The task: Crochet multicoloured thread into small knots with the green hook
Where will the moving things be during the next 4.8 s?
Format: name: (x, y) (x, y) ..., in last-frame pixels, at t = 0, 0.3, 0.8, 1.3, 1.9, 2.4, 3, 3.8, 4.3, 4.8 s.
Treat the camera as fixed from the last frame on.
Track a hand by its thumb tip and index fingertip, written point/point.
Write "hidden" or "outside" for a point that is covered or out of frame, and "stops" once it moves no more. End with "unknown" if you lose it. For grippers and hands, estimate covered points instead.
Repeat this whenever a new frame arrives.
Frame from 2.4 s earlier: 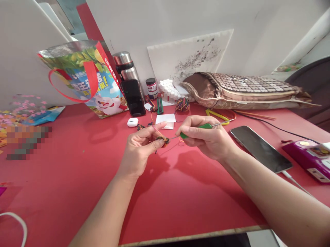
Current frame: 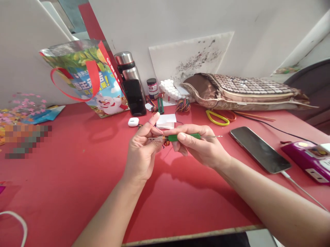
green crochet hook: (185, 137) (184, 130) (183, 133) (185, 134) (193, 129) (197, 128) (189, 129) (186, 130) (187, 130) (190, 129)
multicoloured crochet piece with thread: (166, 141) (169, 137) (168, 136) (163, 139) (160, 137) (159, 140) (165, 138) (164, 136) (170, 137) (166, 137)
left hand: (170, 135)/(161, 116) (172, 134)/(161, 115) (169, 132)/(160, 115) (169, 135)/(160, 117) (164, 134)/(158, 116) (163, 136)/(160, 118) (169, 135)/(161, 116) (168, 132)/(159, 115) (175, 136)/(162, 116) (171, 135)/(159, 115)
right hand: (178, 137)/(167, 136) (179, 124)/(170, 125) (176, 127)/(169, 128) (179, 129)/(169, 128) (185, 123)/(178, 128) (189, 123)/(183, 126) (187, 121)/(177, 126) (180, 124)/(170, 125) (181, 122)/(171, 125) (183, 122)/(174, 126)

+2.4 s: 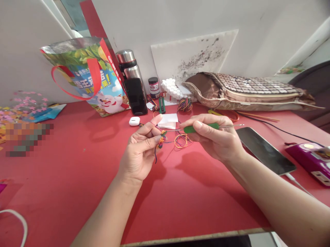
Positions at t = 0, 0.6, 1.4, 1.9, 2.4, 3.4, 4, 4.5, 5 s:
green crochet hook: (201, 128) (192, 129) (190, 130) (190, 130) (193, 129) (198, 128) (198, 129) (199, 129) (196, 130)
multicoloured crochet piece with thread: (161, 140) (167, 138) (167, 136) (173, 137) (169, 137) (167, 138) (170, 139) stops
left hand: (165, 136)/(161, 118) (171, 134)/(163, 116) (171, 132)/(162, 114) (178, 136)/(164, 115) (173, 135)/(161, 114) (171, 136)/(160, 115) (173, 136)/(163, 115) stops
right hand: (192, 123)/(186, 126) (190, 121)/(180, 126) (183, 124)/(173, 125) (184, 122)/(173, 125) (186, 122)/(177, 126) (191, 120)/(184, 126) (189, 121)/(182, 127) (190, 122)/(184, 128) (189, 122)/(180, 127)

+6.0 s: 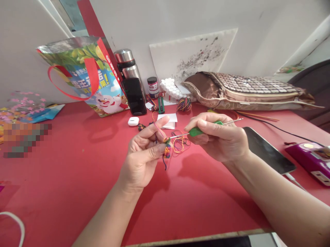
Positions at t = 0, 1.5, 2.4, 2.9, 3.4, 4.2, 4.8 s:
green crochet hook: (205, 128) (186, 134) (195, 137) (193, 134) (193, 134) (196, 132) (198, 131)
multicoloured crochet piece with thread: (167, 147) (164, 139) (170, 138) (170, 137) (169, 137) (166, 137) (166, 140)
left hand: (172, 145)/(166, 119) (166, 133)/(161, 122) (167, 130)/(158, 118) (171, 134)/(158, 118) (169, 136)/(157, 117) (173, 137)/(160, 118) (171, 141)/(163, 118)
right hand: (193, 121)/(189, 128) (180, 126)/(168, 128) (187, 133)/(174, 131) (188, 125)/(176, 129) (189, 126)/(177, 128) (192, 125)/(181, 128) (194, 125)/(182, 129)

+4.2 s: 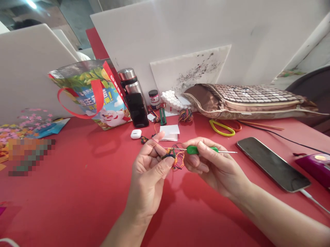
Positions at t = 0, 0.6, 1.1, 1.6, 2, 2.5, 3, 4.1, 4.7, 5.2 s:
green crochet hook: (201, 150) (203, 149) (207, 150) (211, 152) (213, 154) (214, 155) (208, 153) (201, 165) (200, 155) (200, 155)
multicoloured crochet piece with thread: (172, 156) (172, 159) (171, 163) (172, 171) (172, 177) (170, 177) (177, 176) (177, 167) (177, 158) (178, 160)
left hand: (179, 157)/(164, 135) (177, 161)/(167, 134) (176, 164)/(169, 136) (176, 172)/(174, 142) (173, 172)/(184, 145) (173, 172)/(183, 144) (182, 171)/(183, 144) (182, 159)/(169, 138) (181, 157)/(165, 131) (182, 159)/(168, 132)
right hand: (197, 143)/(186, 146) (199, 142)/(187, 146) (202, 144)/(191, 150) (205, 147)/(194, 154) (206, 149)/(197, 158) (205, 151)/(196, 158) (202, 147)/(195, 156) (192, 161)/(179, 159) (195, 151)/(184, 153) (196, 147)/(187, 155)

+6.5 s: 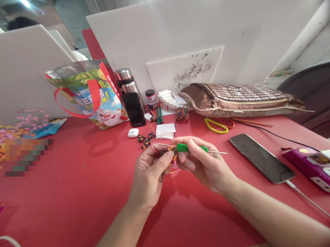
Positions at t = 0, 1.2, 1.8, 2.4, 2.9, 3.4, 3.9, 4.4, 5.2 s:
multicoloured crochet piece with thread: (173, 152) (171, 157) (171, 159) (171, 153) (170, 151) (167, 147) (164, 149) (163, 151) (162, 148)
left hand: (175, 151)/(171, 151) (176, 152)/(168, 153) (176, 160)/(167, 155) (174, 152)/(168, 150) (175, 153)/(168, 150) (169, 149)/(164, 147) (165, 148)/(160, 148) (164, 147)/(162, 147) (162, 146)/(160, 145)
right hand: (188, 140)/(174, 143) (186, 146)/(178, 152) (187, 147)/(178, 154) (188, 137)/(176, 149) (189, 138)/(176, 147) (186, 139)/(176, 144) (187, 138)/(176, 142) (188, 141)/(180, 144) (188, 138)/(179, 142)

